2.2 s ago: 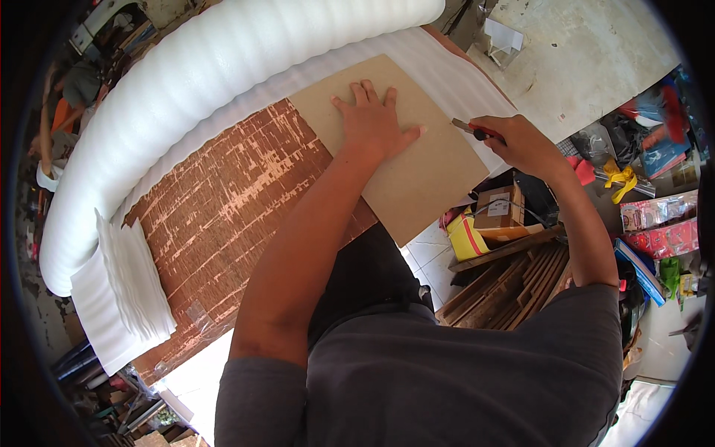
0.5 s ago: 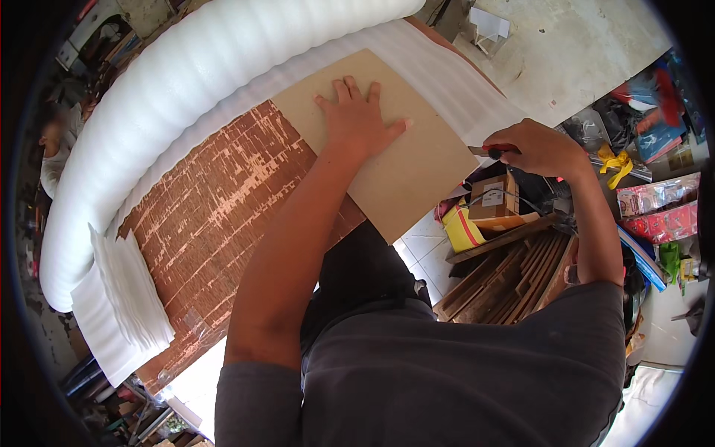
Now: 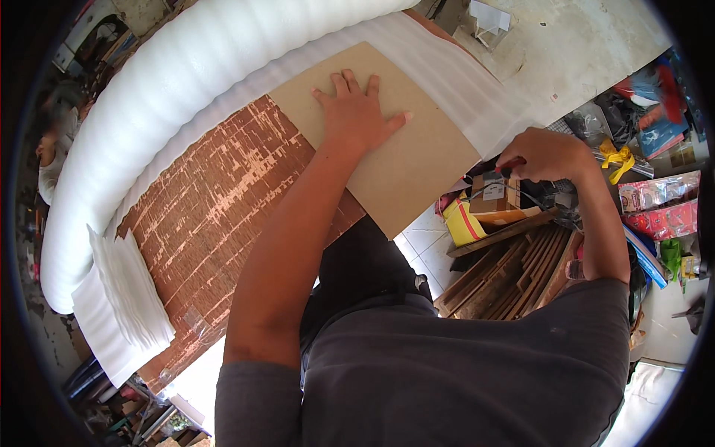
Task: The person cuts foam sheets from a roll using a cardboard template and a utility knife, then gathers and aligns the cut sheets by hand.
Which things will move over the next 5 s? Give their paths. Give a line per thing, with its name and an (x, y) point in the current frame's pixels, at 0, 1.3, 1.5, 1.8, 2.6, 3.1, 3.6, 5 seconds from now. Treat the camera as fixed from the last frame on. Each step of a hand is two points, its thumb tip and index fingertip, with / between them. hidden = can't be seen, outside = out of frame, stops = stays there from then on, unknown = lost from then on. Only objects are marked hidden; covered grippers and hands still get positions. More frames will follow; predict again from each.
brown cardboard template: (380, 136) (378, 131) (377, 133) (387, 142) (322, 221) (327, 211) (335, 204) (398, 101)
red utility knife: (508, 167) (427, 57) (434, 54) (437, 55) (447, 54) (414, 115) (428, 147) (483, 120)
right hand: (518, 174)/(503, 161) (420, 65)/(432, 68) (425, 58)/(436, 68) (429, 57)/(437, 68) (437, 56)/(442, 64) (404, 120)/(414, 118) (418, 161)/(423, 154) (463, 115)/(455, 124)

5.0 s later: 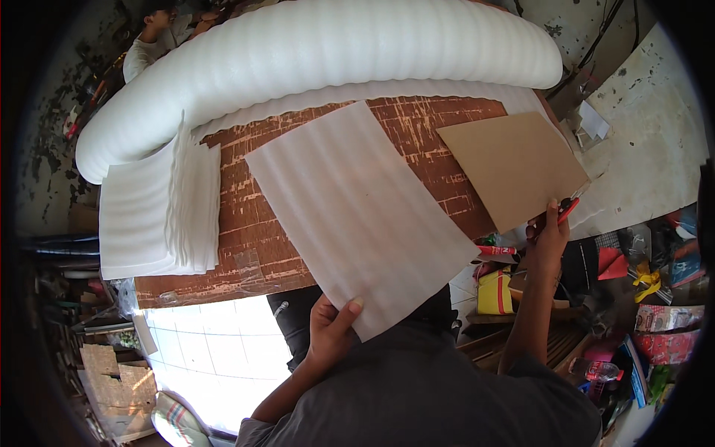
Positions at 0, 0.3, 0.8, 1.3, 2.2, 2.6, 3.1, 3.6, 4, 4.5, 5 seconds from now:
red utility knife: (567, 209) (567, 206) (498, 146) (492, 151) stops
single white foam sheet: (357, 212) (364, 217) (358, 215) (329, 195) (96, 217) (124, 213) (138, 211) (133, 210) (142, 209) (139, 214) hidden
left hand: (355, 303)/(361, 287) (352, 298)/(368, 293) (358, 284)/(369, 282) (355, 286)/(364, 279) (125, 260)/(135, 259) (138, 242)/(151, 235) (149, 256)/(169, 274) (203, 272)/(149, 228) (210, 247)/(180, 220) (189, 257)/(174, 215) (161, 185)/(156, 167)
right hand: (555, 199)/(546, 204) (553, 199)/(546, 206) (494, 157)/(506, 150) (490, 159)/(503, 150) stops

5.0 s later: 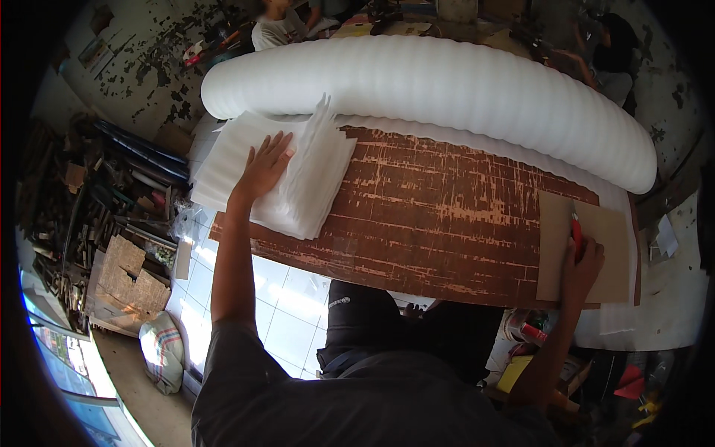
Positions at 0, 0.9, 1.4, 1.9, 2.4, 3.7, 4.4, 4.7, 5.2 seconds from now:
red utility knife: (577, 232) (577, 234) (577, 233) (577, 234) (578, 236) (578, 234) (593, 236) (594, 243) (594, 243)
right hand: (573, 241)/(585, 236) (574, 244)/(586, 239) (574, 243)/(586, 239) (574, 242)/(586, 238) (575, 243)/(586, 238) (575, 245)/(586, 240) (588, 245)/(602, 235) (478, 324)/(483, 306) (420, 327)/(408, 321)

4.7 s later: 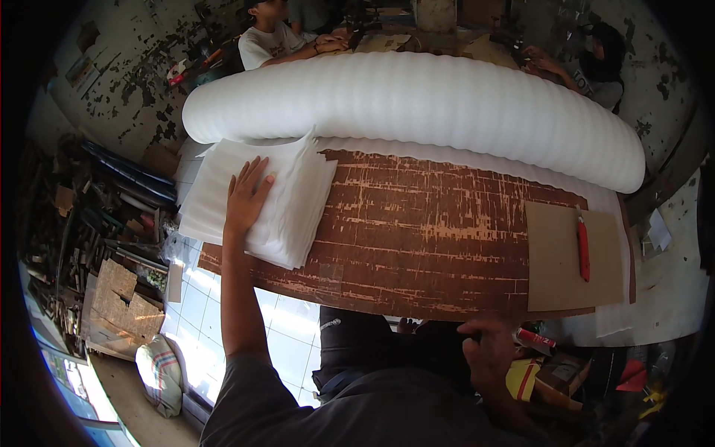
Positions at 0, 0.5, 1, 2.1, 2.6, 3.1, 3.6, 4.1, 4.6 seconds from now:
stack of white foam sheets: (258, 201) (258, 201) (258, 201) (332, 238) (400, 279) (395, 274) (396, 273) (419, 224) (419, 205)
left hand: (272, 178)/(265, 159) (254, 174)/(253, 164) (282, 265)/(260, 222) (347, 298)/(346, 264) (337, 308)/(306, 261) (312, 266)/(300, 241) (319, 274)/(309, 244) (329, 280)/(314, 246) (356, 258)/(339, 231)
right hand: (468, 341)/(473, 324) (412, 346)/(399, 340) (387, 375)/(381, 363) (446, 335)/(424, 300) (515, 280)/(515, 246) (483, 290)/(498, 245) (475, 282)/(494, 244) (510, 287)/(529, 248) (485, 266)/(499, 240)

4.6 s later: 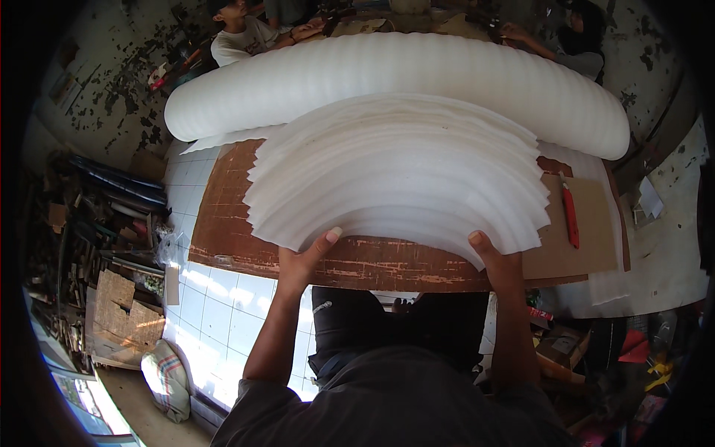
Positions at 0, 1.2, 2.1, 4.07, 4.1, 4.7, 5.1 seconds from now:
stack of white foam sheets: (397, 179) (414, 225) (413, 227) (403, 226) stops
left hand: (338, 234)/(321, 210) (324, 213)/(319, 208) (327, 212)/(320, 189) (313, 206)/(329, 208) stops
right hand: (467, 234)/(482, 209) (503, 215)/(510, 199) (502, 216)/(502, 200) (489, 212)/(473, 204) (488, 211)/(472, 202) (484, 209)/(479, 197) (486, 208)/(472, 196)

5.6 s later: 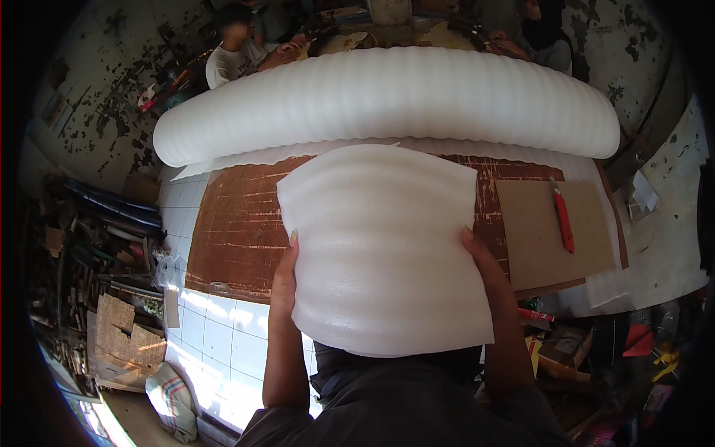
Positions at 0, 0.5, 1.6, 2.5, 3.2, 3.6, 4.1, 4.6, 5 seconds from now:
stack of white foam sheets: (384, 249) (367, 271) (429, 272) (392, 246) (395, 246) (394, 246) (394, 245) (402, 232) (399, 235)
left hand: (293, 236)/(314, 232) (277, 244)/(301, 233) (261, 254)/(281, 231) (306, 242)/(296, 227) (313, 248)/(306, 225) (311, 245)/(305, 228) (312, 246)/(306, 227) (199, 200)/(236, 160) (209, 168)/(268, 115)
right hand: (465, 227)/(440, 224) (440, 256)/(417, 239) (505, 248)/(476, 224) (524, 216)/(482, 211) (486, 227)/(480, 209) (485, 228)/(478, 211) (493, 226)/(478, 212) (497, 221)/(486, 207) (502, 216)/(489, 207)

